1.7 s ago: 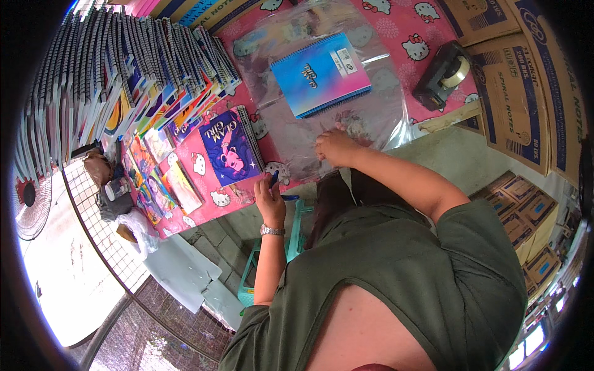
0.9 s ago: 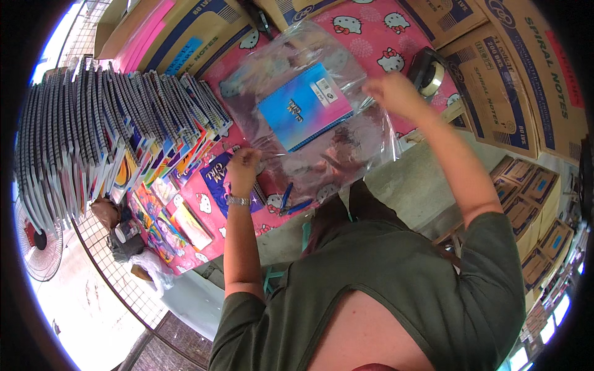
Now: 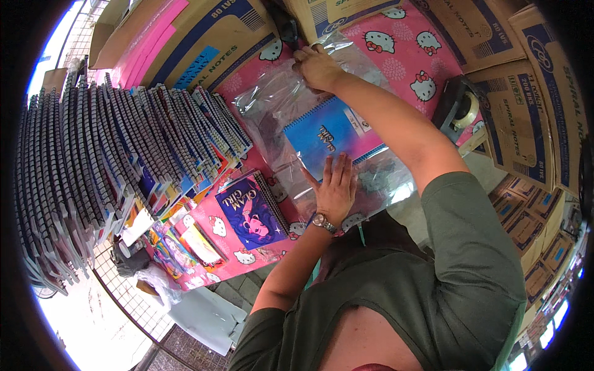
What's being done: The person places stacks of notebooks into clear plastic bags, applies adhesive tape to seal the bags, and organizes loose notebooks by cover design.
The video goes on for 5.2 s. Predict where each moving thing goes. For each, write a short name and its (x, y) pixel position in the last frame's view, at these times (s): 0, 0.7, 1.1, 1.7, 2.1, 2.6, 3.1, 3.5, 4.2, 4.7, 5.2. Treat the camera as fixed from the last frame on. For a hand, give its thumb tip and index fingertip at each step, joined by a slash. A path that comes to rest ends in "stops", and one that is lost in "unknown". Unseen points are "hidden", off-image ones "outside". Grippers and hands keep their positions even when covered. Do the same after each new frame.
stack of spiral notebooks with blue-pink cover: (332, 137) (332, 137) (332, 137) (332, 137) (332, 137) (332, 137) (332, 137) (332, 137) (333, 136) (378, 105) (398, 137)
clear plastic wrapping sheet: (325, 132) (326, 128) (330, 129) (335, 135) (332, 131) (330, 126) (330, 128) (328, 130) (334, 134) (378, 102) (398, 132)
strip of clear tape: hidden hidden hidden hidden hidden hidden (433, 153) (330, 137) hidden hidden hidden
left hand: (353, 179)/(347, 157) (332, 158)/(332, 144) (274, 150)/(270, 139) (316, 163)/(311, 135) (317, 140)/(312, 122) (319, 148)/(315, 137) (337, 166)/(320, 136) (340, 166)/(328, 143) (305, 119)/(294, 115) (302, 87)/(331, 75) (347, 150)/(352, 133)
right hand: (309, 78)/(300, 70) (324, 95)/(313, 88) (342, 141)/(336, 136) (337, 139)/(330, 135) (391, 129)/(392, 109) (354, 160)/(363, 137) (431, 155)/(430, 153) (339, 147)/(339, 138) (337, 172)/(323, 147) (378, 135)/(403, 105) (429, 159)/(435, 131)

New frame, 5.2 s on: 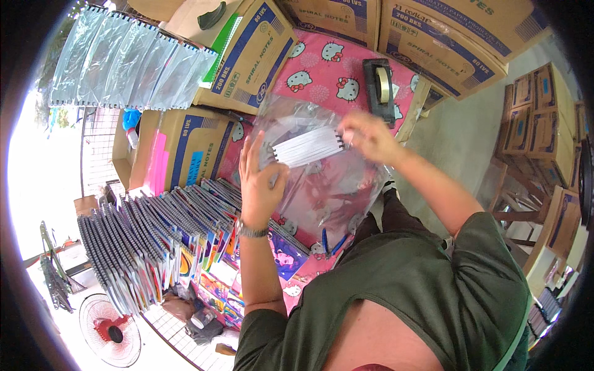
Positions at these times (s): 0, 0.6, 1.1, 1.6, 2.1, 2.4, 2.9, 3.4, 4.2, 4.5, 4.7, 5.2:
stack of spiral notebooks with blue-pink cover: (308, 148) (302, 142) (308, 148) (305, 152) (300, 154) (302, 148) (303, 148) (308, 140) (309, 142) (307, 152) (294, 170) (310, 169)
clear plastic wrapping sheet: (308, 145) (302, 139) (309, 144) (303, 148) (297, 149) (295, 140) (301, 146) (306, 136) (307, 141) (307, 152) (294, 170) (307, 166)
strip of clear tape: hidden hidden (385, 113) (302, 143) hidden hidden hidden hidden hidden hidden hidden hidden
strip of clear tape: hidden hidden hidden hidden hidden hidden hidden (386, 111) (309, 123) hidden hidden hidden
left hand: (287, 176)/(282, 164) (290, 174)/(290, 153) (334, 180)/(305, 151) (339, 178)/(305, 151) (299, 169)/(296, 154) (282, 144)/(279, 133) (292, 164)/(287, 153) (292, 145)/(286, 134) (283, 133)/(278, 126) (305, 179)/(306, 171) (314, 193)/(314, 182) (273, 174)/(263, 168)
right hand: (339, 147)/(335, 125) (316, 181)/(304, 155) (387, 115)/(387, 120) (310, 138)/(312, 132) (310, 168)/(302, 152) (292, 124)/(289, 104) (309, 157)/(290, 130) (387, 111)/(386, 118) (307, 131)/(320, 118) (294, 172)/(263, 150) (328, 169)/(293, 134) (320, 153)/(316, 138)

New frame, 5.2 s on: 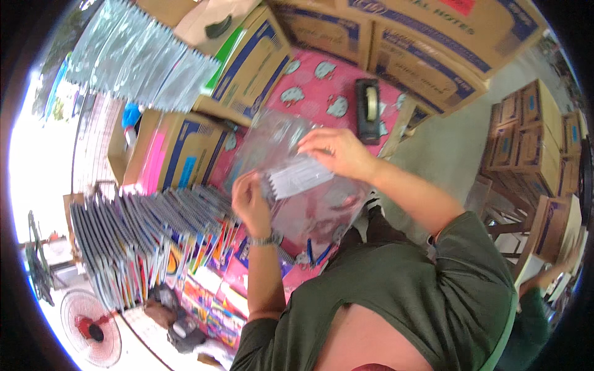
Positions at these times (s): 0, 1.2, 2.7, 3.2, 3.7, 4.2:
strip of clear tape: hidden hidden (314, 144) (290, 173) hidden hidden
left hand: (265, 179)/(255, 173) (240, 156)/(243, 155) (330, 203)/(313, 176) (323, 199)/(302, 175) (297, 200)/(299, 195) (285, 172)/(284, 167)
right hand: (310, 161)/(307, 147) (317, 197)/(314, 183) (315, 158)/(319, 152) (298, 178)/(301, 173) (299, 162)/(310, 145) (305, 172)/(300, 162)

